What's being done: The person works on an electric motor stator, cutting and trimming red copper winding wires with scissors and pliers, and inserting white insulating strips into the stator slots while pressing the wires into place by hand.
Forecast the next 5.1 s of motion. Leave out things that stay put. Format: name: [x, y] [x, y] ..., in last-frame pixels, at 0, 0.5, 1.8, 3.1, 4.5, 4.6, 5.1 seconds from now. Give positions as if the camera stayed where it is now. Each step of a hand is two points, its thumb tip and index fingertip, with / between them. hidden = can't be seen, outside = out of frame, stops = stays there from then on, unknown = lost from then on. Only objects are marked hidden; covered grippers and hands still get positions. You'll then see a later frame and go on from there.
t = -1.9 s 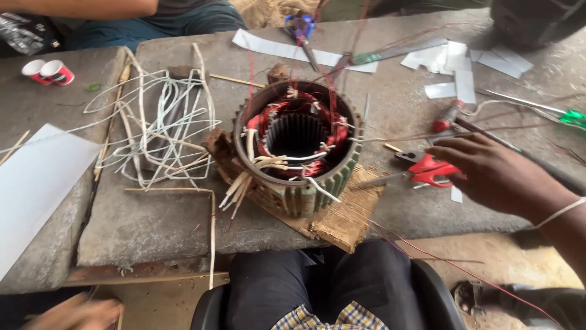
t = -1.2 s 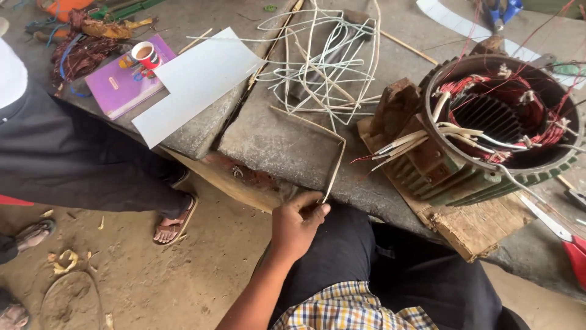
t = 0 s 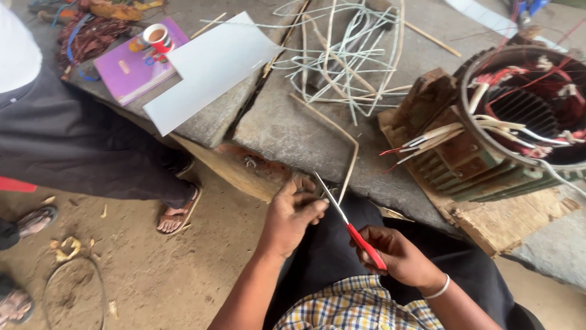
red-handled scissors: [352, 230] outside outside stops
short cream sleeve piece: hidden [363, 231] [420, 127] [555, 80] [563, 134] [559, 142] outside
left hand: [324, 202]/[316, 190] [364, 233]/[374, 241] [437, 144]/[446, 126] [577, 100]/[574, 94] [562, 144]/[560, 138] [559, 149]/[565, 140] outside
right hand: [359, 255]/[355, 250] outside outside [539, 138]/[548, 125] outside outside outside

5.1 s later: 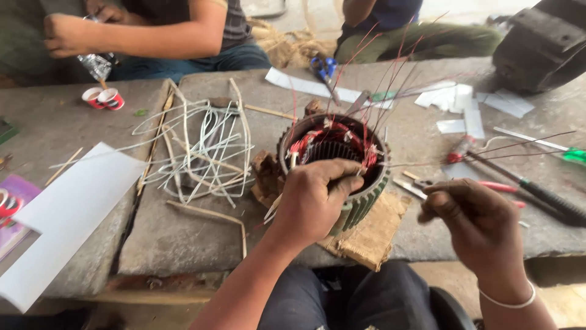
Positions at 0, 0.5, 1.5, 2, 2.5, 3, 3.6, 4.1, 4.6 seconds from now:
short cream sleeve piece: [361, 171] [403, 199] hidden hidden hidden hidden hidden hidden hidden
red copper wire ends: [417, 164] [423, 168] [434, 176] [427, 165] [429, 162] [426, 192] [423, 226] hidden hidden
left hand: [361, 175]/[359, 162] [384, 192]/[385, 185] [384, 189]/[391, 172] [386, 185]/[383, 180] [376, 181]/[379, 171] [373, 189]/[373, 180] [385, 191]/[380, 181] [375, 190]/[380, 183] [379, 191]/[381, 184]
right hand: [442, 188]/[431, 184] [416, 209]/[408, 202] [397, 192]/[388, 194] [394, 187]/[395, 186] [393, 184]/[390, 192] [399, 190]/[394, 183] [389, 199]/[389, 203] [406, 198]/[396, 190] [391, 199]/[390, 194]

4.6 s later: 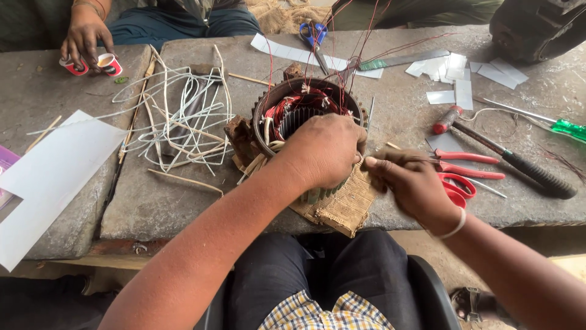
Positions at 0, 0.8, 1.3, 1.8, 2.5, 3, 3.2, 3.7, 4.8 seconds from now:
red-handled pliers: [447, 162] [447, 162] [447, 162] [447, 162] [447, 162] [462, 198] [434, 182] [403, 176] [388, 186]
red copper wire ends: hidden hidden [400, 201] [372, 173] [395, 190] [397, 179] [390, 179] [386, 186] [391, 190]
left hand: [351, 157]/[355, 151] [353, 160]/[356, 155] [344, 155]/[357, 155] [359, 162]/[358, 150] [357, 161]/[358, 151] [359, 161]/[360, 146] [362, 161]/[360, 149] [363, 161]/[360, 150] [364, 167]/[358, 155]
right hand: [365, 166]/[365, 161] [368, 172]/[367, 158] [388, 178]/[383, 163] [388, 190]/[375, 195] [474, 164]/[470, 140] [484, 246]/[472, 226] [460, 233]/[460, 190] [432, 216]/[432, 176] [437, 226]/[454, 193]

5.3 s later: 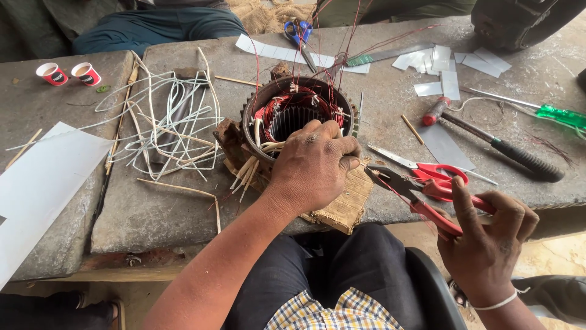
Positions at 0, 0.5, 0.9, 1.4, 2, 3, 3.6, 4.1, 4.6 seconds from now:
red-handled pliers: [418, 195] [407, 202] [431, 223] [409, 201] [438, 234] [406, 219] [436, 208] [416, 191] [415, 194]
red copper wire ends: [389, 186] [383, 177] [379, 181] [384, 177] [385, 185] [375, 205] [387, 187] [384, 198] [386, 178]
right hand: [449, 220]/[455, 181] [423, 227]/[424, 194] [440, 253]/[436, 205] [415, 231]/[409, 184] [450, 266]/[447, 219] [423, 251]/[408, 235] [461, 229]/[468, 208] [445, 208]/[441, 188] [431, 212]/[434, 178]

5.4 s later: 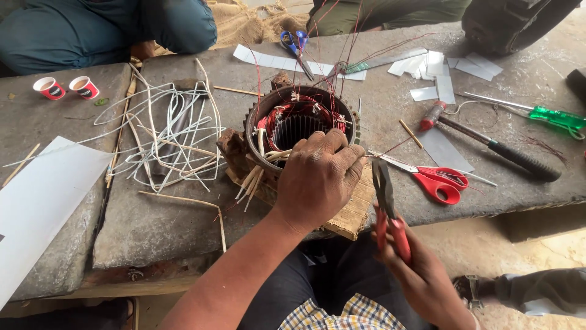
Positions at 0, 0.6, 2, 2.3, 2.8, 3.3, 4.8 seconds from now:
red-handled pliers: [388, 215] [378, 191] [370, 213] [395, 243] [379, 254] [389, 249] [432, 194]
red copper wire ends: [394, 148] [399, 144] [428, 151] [391, 219] [432, 194] hidden [399, 116]
left hand: [364, 162]/[360, 151] [366, 157]/[361, 150] [387, 145]/[394, 155] [373, 179]/[374, 181] [400, 178]/[395, 180] [377, 131]/[374, 128] [350, 159]/[349, 145]
right hand: [386, 255]/[384, 225] [370, 224]/[372, 198] [374, 241]/[366, 233] [407, 273]/[373, 247] [398, 285]/[364, 261] [409, 280]/[369, 254] [444, 234]/[436, 224]

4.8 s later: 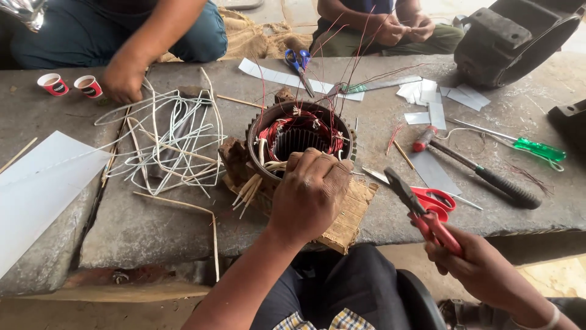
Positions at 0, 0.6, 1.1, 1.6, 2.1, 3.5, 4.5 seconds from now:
red-handled pliers: [421, 215] [418, 197] [409, 199] [409, 212] [414, 203] [411, 205] [417, 221]
left hand: [347, 175]/[346, 163] [344, 182]/[341, 174] [349, 178]/[344, 171] [345, 187]/[344, 183] [345, 183]/[343, 178] stops
right hand: [431, 255]/[425, 245] [441, 225]/[443, 183] [442, 217]/[429, 188] [425, 243]/[408, 210] [434, 231]/[438, 192] [434, 229]/[425, 198] [429, 255]/[423, 222]

